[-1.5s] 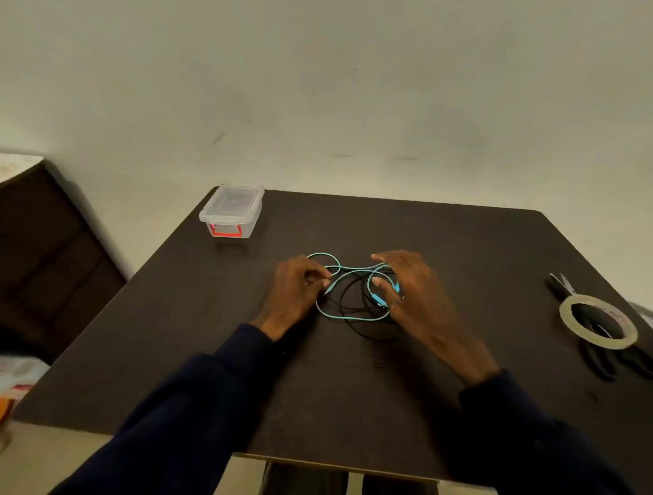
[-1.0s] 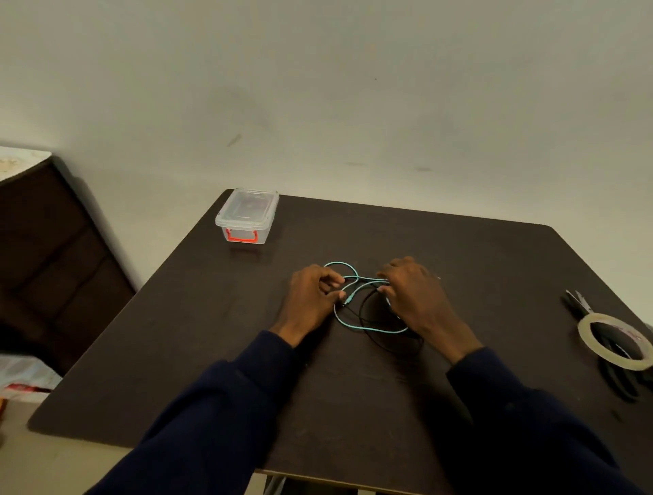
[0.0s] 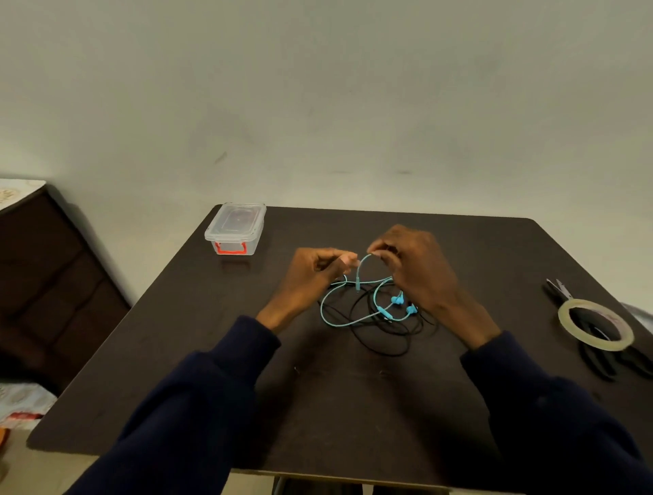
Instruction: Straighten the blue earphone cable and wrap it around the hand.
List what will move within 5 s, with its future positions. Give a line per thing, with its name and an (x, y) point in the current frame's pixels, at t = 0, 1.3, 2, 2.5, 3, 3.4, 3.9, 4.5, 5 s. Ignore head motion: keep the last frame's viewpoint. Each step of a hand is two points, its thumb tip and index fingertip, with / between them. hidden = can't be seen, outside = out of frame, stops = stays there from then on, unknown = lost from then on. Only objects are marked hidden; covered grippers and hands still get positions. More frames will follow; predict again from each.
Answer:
blue earphones with cable: (369, 292) (322, 285) (317, 289) (315, 302) (296, 294) (270, 309) (279, 314) (257, 294) (263, 284)
left hand: (348, 257)/(355, 258) (296, 276)/(302, 282) (241, 307)/(254, 287) (311, 300)/(314, 293) (257, 281)/(256, 301) (250, 307)/(249, 300) (271, 287)/(277, 294) (259, 280)/(265, 262) (230, 280)/(236, 288)
right hand: (376, 253)/(372, 250) (341, 288)/(343, 289) (365, 286)/(362, 284) (316, 302)/(314, 297) (341, 291)/(343, 292) (315, 288)/(312, 291) (293, 286)/(301, 289) (286, 289)/(286, 290) (320, 276)/(321, 279)

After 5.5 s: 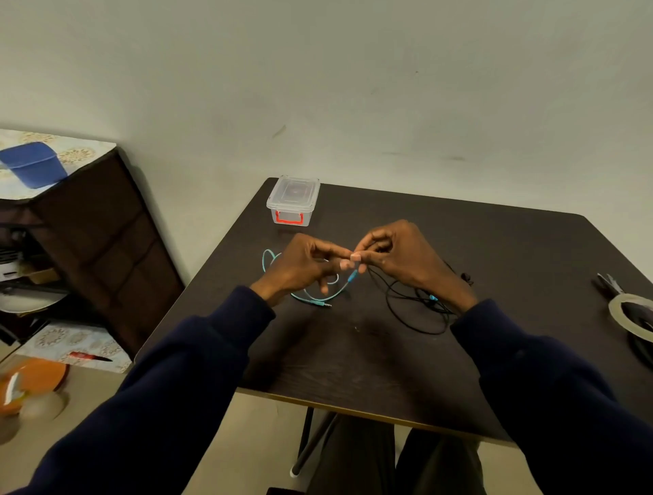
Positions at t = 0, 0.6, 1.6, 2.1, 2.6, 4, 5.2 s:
blue earphones with cable: (335, 284) (321, 254) (312, 268) (317, 269) (305, 262) (333, 276) (335, 289)
left hand: (347, 264)/(351, 255) (302, 226)/(307, 232) (295, 261)/(295, 260) (313, 273)/(309, 265) (325, 302)/(328, 298) (319, 223)/(332, 235) (308, 210)/(343, 206)
right hand: (354, 257)/(355, 256) (398, 249)/(396, 253) (339, 274)/(340, 270) (357, 278)/(354, 263) (387, 295)/(384, 294) (346, 241)/(342, 240) (322, 255)/(316, 262)

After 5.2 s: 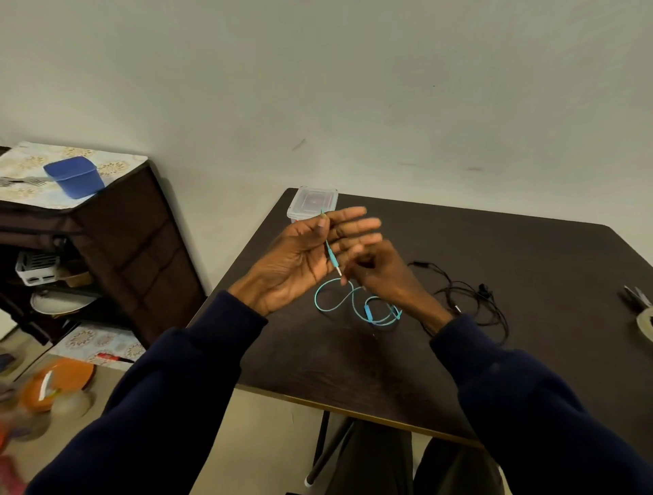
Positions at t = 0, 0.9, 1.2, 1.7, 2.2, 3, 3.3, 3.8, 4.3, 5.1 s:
blue earphones with cable: (355, 296) (373, 286) (347, 290) (374, 271) (333, 217) (366, 256) (330, 220) (352, 275) (336, 210) (352, 239)
left hand: (331, 220)/(364, 216) (324, 194)/(350, 201) (313, 174)/(337, 168) (337, 223)/(348, 251) (315, 160)/(346, 149) (337, 232)/(344, 254) (313, 187)/(322, 177) (332, 210)/(351, 230) (324, 178)/(342, 166) (355, 203)/(377, 234)
right hand: (342, 263)/(336, 270) (339, 215)/(332, 221) (332, 254)/(321, 259) (353, 224)/(348, 225) (336, 241)/(321, 254) (367, 193)/(366, 212) (346, 226)/(331, 239) (351, 223)/(346, 232) (343, 222)/(330, 234) (367, 210)/(357, 207)

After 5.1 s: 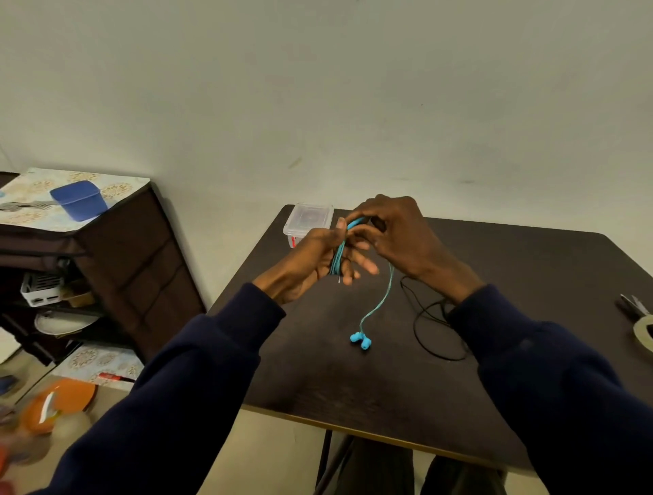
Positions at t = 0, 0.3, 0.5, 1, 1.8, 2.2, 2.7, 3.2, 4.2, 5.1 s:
blue earphones with cable: (342, 255) (340, 251) (337, 253) (322, 244) (352, 251) (352, 255) (351, 254) (346, 248) (355, 255) (357, 264)
left hand: (343, 220)/(366, 249) (346, 231)/(349, 256) (343, 231)/(360, 243) (328, 226)/(342, 232) (344, 241)/(339, 262) (350, 245)/(346, 270) (353, 235)/(365, 260) (344, 229)/(352, 227) (356, 244)/(365, 265) (351, 252)/(352, 255)
right hand: (355, 227)/(346, 224) (349, 230)/(341, 223) (362, 222)/(351, 224) (340, 271)/(342, 285) (359, 266)/(348, 260) (358, 268)/(352, 259) (363, 250)/(357, 246) (367, 258)/(353, 261) (358, 270)/(354, 275) (357, 271)/(350, 275)

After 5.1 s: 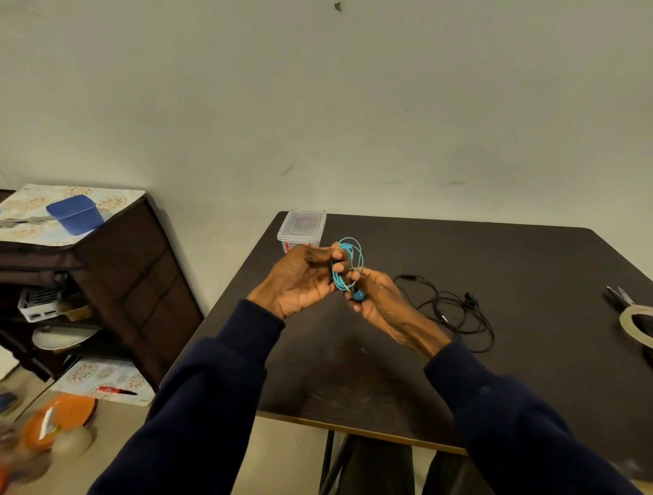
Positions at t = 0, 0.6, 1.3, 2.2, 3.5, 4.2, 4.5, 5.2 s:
blue earphones with cable: (347, 265) (343, 268) (338, 257) (334, 265) (356, 265) (355, 265) (361, 266) (367, 270)
left hand: (340, 254)/(341, 257) (334, 257)/(339, 261) (330, 244)/(334, 243) (323, 245)/(331, 261) (351, 252)/(365, 261) (350, 254)/(361, 267) (352, 254)/(364, 268) (365, 256)/(377, 259)
right hand: (348, 272)/(342, 277) (349, 277)/(345, 279) (363, 276)/(350, 272) (345, 304)/(345, 284) (370, 272)/(371, 260) (380, 265)/(382, 258) (388, 266)/(390, 258) (379, 281)/(380, 265)

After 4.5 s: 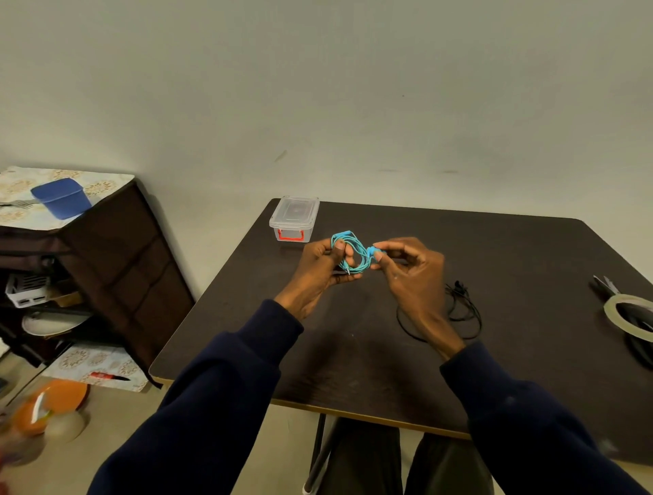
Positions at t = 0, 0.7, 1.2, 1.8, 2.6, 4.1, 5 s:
blue earphones with cable: (352, 252) (358, 256) (361, 257) (367, 258) (353, 244) (361, 252) (352, 259)
left hand: (343, 240)/(355, 255) (356, 242)/(368, 246) (358, 246)/(370, 253) (358, 247)/(372, 253) (339, 228)/(342, 238) (347, 246)/(361, 255) (344, 239)/(348, 238)
right hand: (379, 253)/(381, 245) (369, 268)/(370, 252) (369, 265)/(375, 255) (370, 266)/(366, 255) (379, 279)/(368, 273) (377, 232)/(368, 239) (364, 248)/(356, 239)

